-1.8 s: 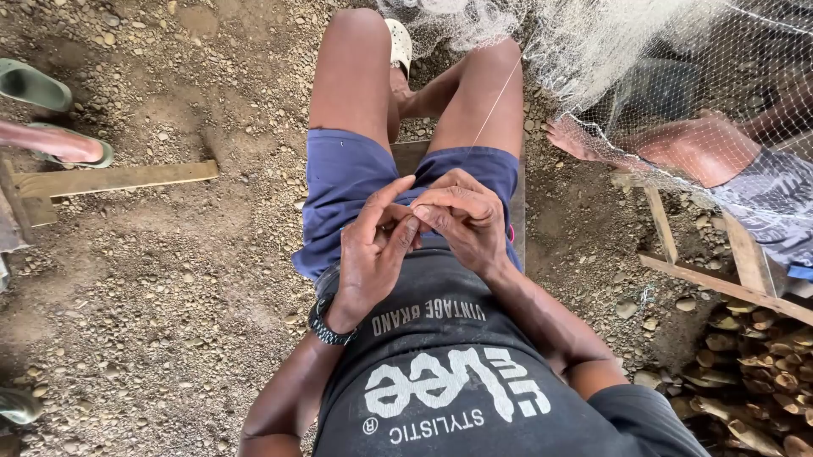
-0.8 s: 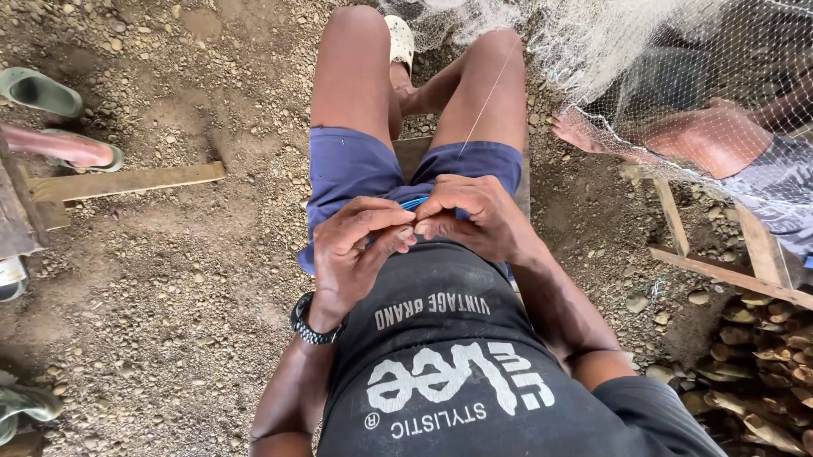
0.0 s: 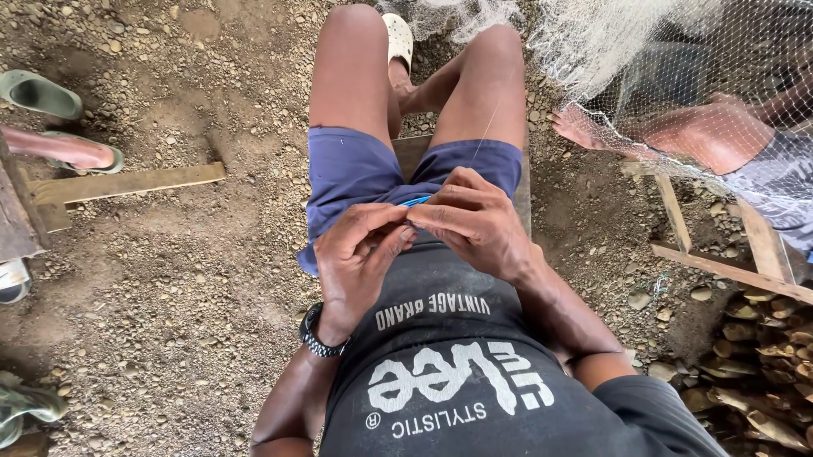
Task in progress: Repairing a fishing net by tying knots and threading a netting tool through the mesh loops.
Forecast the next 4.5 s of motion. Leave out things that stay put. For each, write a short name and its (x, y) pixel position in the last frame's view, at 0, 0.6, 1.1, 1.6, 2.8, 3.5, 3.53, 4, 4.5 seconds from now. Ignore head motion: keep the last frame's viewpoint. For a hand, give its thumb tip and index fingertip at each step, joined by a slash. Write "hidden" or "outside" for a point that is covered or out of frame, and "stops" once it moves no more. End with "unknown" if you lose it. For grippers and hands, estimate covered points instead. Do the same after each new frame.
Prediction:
blue netting needle: (414, 202) (418, 200) (420, 201) (405, 206) hidden hidden hidden (391, 215) hidden
white fishing net: (460, 15) (460, 15) (460, 15) (460, 15) outside outside outside outside outside
left hand: (405, 224)/(400, 204) (415, 234)/(413, 207) (419, 239)/(415, 206) (409, 224)/(414, 222) (391, 232)/(396, 247) (348, 238)/(359, 254) (349, 235)/(360, 251) (363, 187)/(375, 192) (377, 185)/(386, 183)
right hand: (419, 211)/(404, 215) (424, 210)/(407, 215) (415, 216)/(421, 178) (412, 219)/(402, 179) (391, 278)/(371, 267) (399, 224)/(391, 220) (400, 224)/(393, 218) (416, 178)/(405, 188) (397, 174)/(388, 188)

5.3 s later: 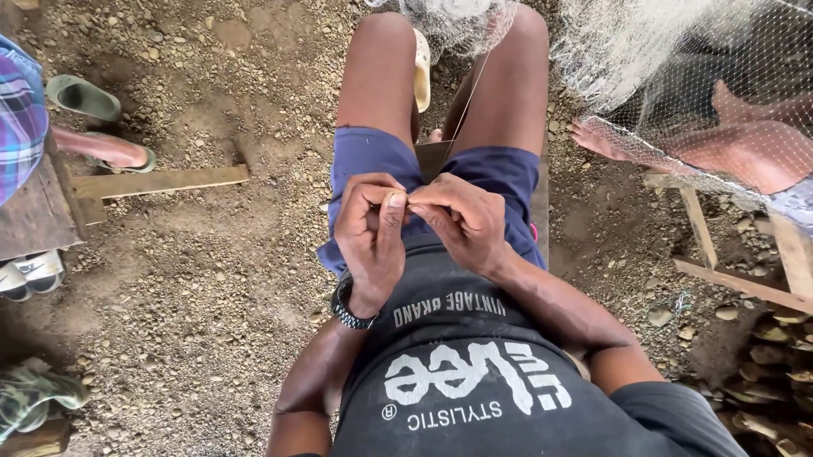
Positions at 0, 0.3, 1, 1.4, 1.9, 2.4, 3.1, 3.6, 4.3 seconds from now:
blue netting needle: hidden (409, 211) hidden hidden (430, 203) (422, 206) (412, 210) (421, 203) (435, 194)
white fishing net: (457, 18) (455, 16) (463, 26) (475, 36) (473, 34) (476, 32) (466, 29) (463, 29) (455, 28)
left hand: (391, 186)/(403, 207) (387, 190)/(398, 214) (424, 216)/(423, 201) (415, 202)/(430, 198) (425, 223)/(431, 207) (409, 204)/(416, 205) (380, 211)/(398, 213) (421, 205)/(431, 189) (415, 211)/(421, 213)
right hand: (411, 200)/(404, 193) (415, 198)/(402, 196) (426, 209)/(427, 218) (431, 209)/(428, 214) (435, 213)/(434, 220) (428, 208)/(421, 209) (436, 197)/(428, 212) (446, 197)/(425, 211) (447, 194)/(440, 208)

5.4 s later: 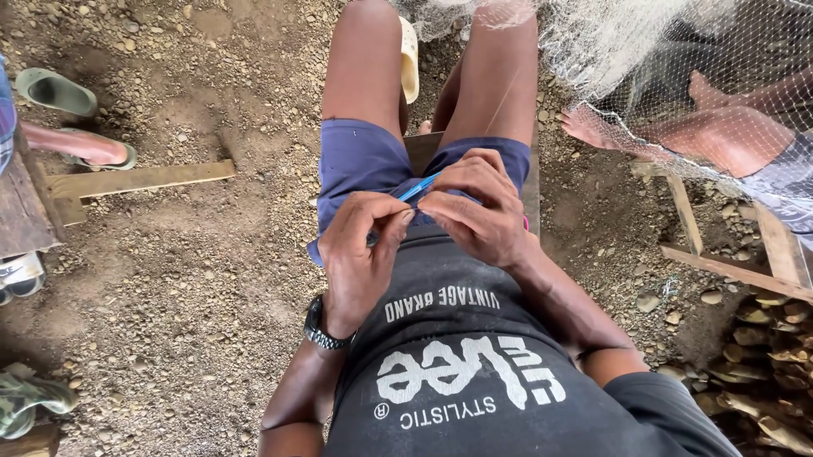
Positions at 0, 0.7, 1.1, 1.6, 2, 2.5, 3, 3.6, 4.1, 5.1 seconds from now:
blue netting needle: (413, 192) (402, 188) (416, 192) (435, 197) hidden hidden hidden hidden hidden hidden
white fishing net: (460, 15) outside outside outside outside outside outside outside outside outside
left hand: (403, 205)/(407, 207) (385, 170)/(391, 169) (410, 144)/(413, 133) (420, 171)/(427, 164) (426, 170)/(425, 167) (446, 168)/(443, 142) (450, 152)/(448, 149) (444, 155)/(445, 155) (441, 161)/(446, 170) (434, 167)/(436, 154)
right hand: (429, 199)/(421, 208) (437, 153)/(427, 155) (452, 155)/(438, 160) (444, 162)/(430, 159) (441, 167)/(434, 173) (448, 158)/(446, 155) (464, 148)/(462, 146) (454, 133)/(447, 142) (474, 147)/(450, 161) (443, 158)/(441, 156)

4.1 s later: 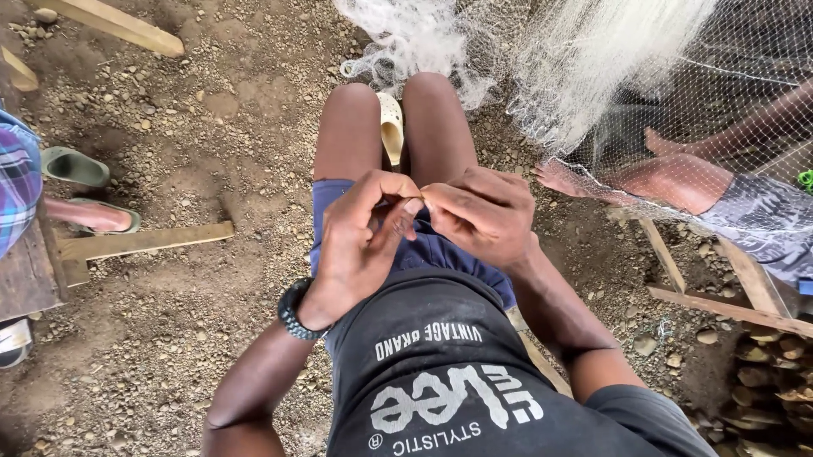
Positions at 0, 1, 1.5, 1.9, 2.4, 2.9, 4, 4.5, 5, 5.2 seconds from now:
blue netting needle: hidden hidden hidden hidden hidden hidden hidden (406, 248) (431, 316) (431, 404)
white fishing net: (417, 41) (418, 39) (420, 42) (420, 44) (419, 46) (417, 43) (402, 48) (400, 45) (452, 30) (451, 34)
left hand: (413, 197)/(417, 203) (407, 201)/(408, 189) (408, 199)/(414, 193) (394, 216)/(400, 222) (377, 213)/(401, 216) (392, 209)/(396, 215) (373, 215)/(379, 228) (354, 238)/(359, 229) (455, 407)/(436, 311) (475, 436)/(464, 357)
right hand: (443, 188)/(424, 199) (416, 196)/(415, 194) (419, 190)/(415, 191) (417, 196)/(404, 211) (420, 206)/(406, 214) (414, 206)/(400, 211) (401, 217)/(390, 218) (418, 217)/(408, 217) (633, 422)/(556, 448) outside/(575, 436)

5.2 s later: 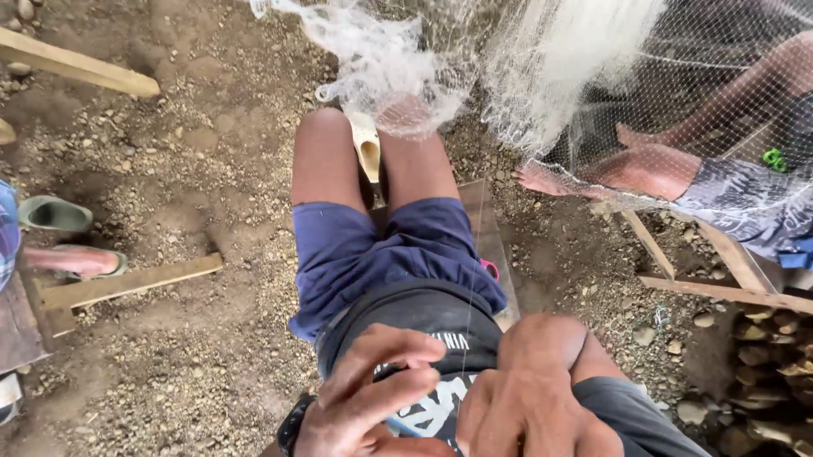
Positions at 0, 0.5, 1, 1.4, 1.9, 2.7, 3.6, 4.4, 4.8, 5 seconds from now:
blue netting needle: (400, 424) (420, 325) (401, 334) (390, 332) hidden hidden hidden (363, 138) (304, 65) hidden
pink-handled scissors: (489, 268) (489, 268) (489, 268) (489, 268) (489, 268) (489, 268) hidden (483, 273) (522, 261) (579, 164)
white fishing net: (387, 63) (392, 92) (406, 117) (400, 106) (393, 91) (383, 87) (320, 55) outside outside outside
left hand: (448, 451)/(427, 373) (449, 431)/(455, 384) (425, 414)/(442, 397) (426, 404)/(442, 389) (421, 394)/(437, 380) (421, 367)/(427, 328) (335, 220)/(342, 210) (322, 105)/(336, 110) (323, 87)/(340, 82) (341, 89)/(355, 81)
right hand: outside/(550, 440) outside/(548, 448) outside/(547, 451) (535, 426)/(522, 410) (502, 367)/(500, 358) (478, 272)/(468, 288) (371, 182)/(359, 184) (478, 280)/(492, 261) (505, 259)/(515, 259) (549, 172)/(585, 156)

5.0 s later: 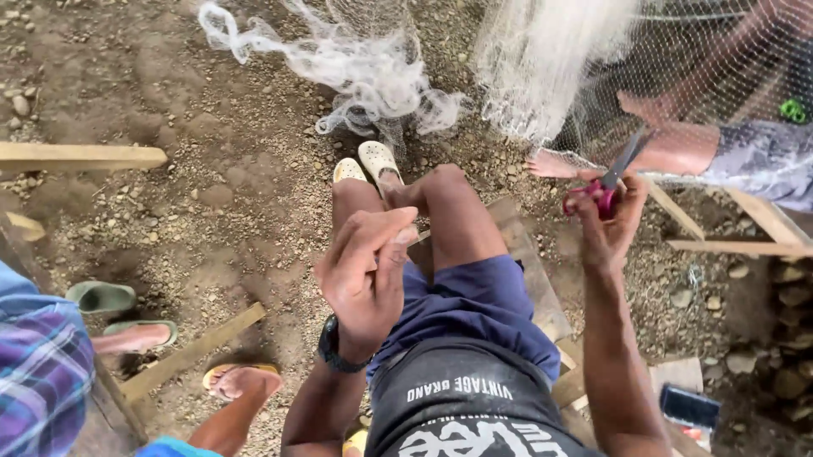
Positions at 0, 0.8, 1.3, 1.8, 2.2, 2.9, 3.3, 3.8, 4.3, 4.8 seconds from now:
pink-handled scissors: (610, 182) (685, 277) (562, 327) (477, 334) (479, 332) (466, 340) (463, 363) (463, 369) (458, 347) (453, 362)
white fishing net: (371, 74) (546, 146) (451, 192) (378, 238) (396, 243) (395, 250) (399, 249) (404, 241) (405, 226) (406, 226)
left hand: (406, 223)/(417, 213) (565, 287)/(583, 273) (475, 346)/(485, 340) (405, 368)/(413, 363) (420, 380)/(431, 374) (408, 399)/(418, 390) (411, 399)/(421, 389) (409, 403)/(419, 392) (422, 377)/(431, 370) (417, 377)/(425, 369)
right hand: (583, 196)/(616, 176) (557, 272)/(541, 267) (492, 308)/(496, 313) (484, 322)/(441, 268) (480, 340)/(461, 283) (477, 309)/(461, 287) (474, 320)/(454, 312) (471, 322)/(455, 319) (450, 328)/(441, 312) (445, 341)/(437, 319)

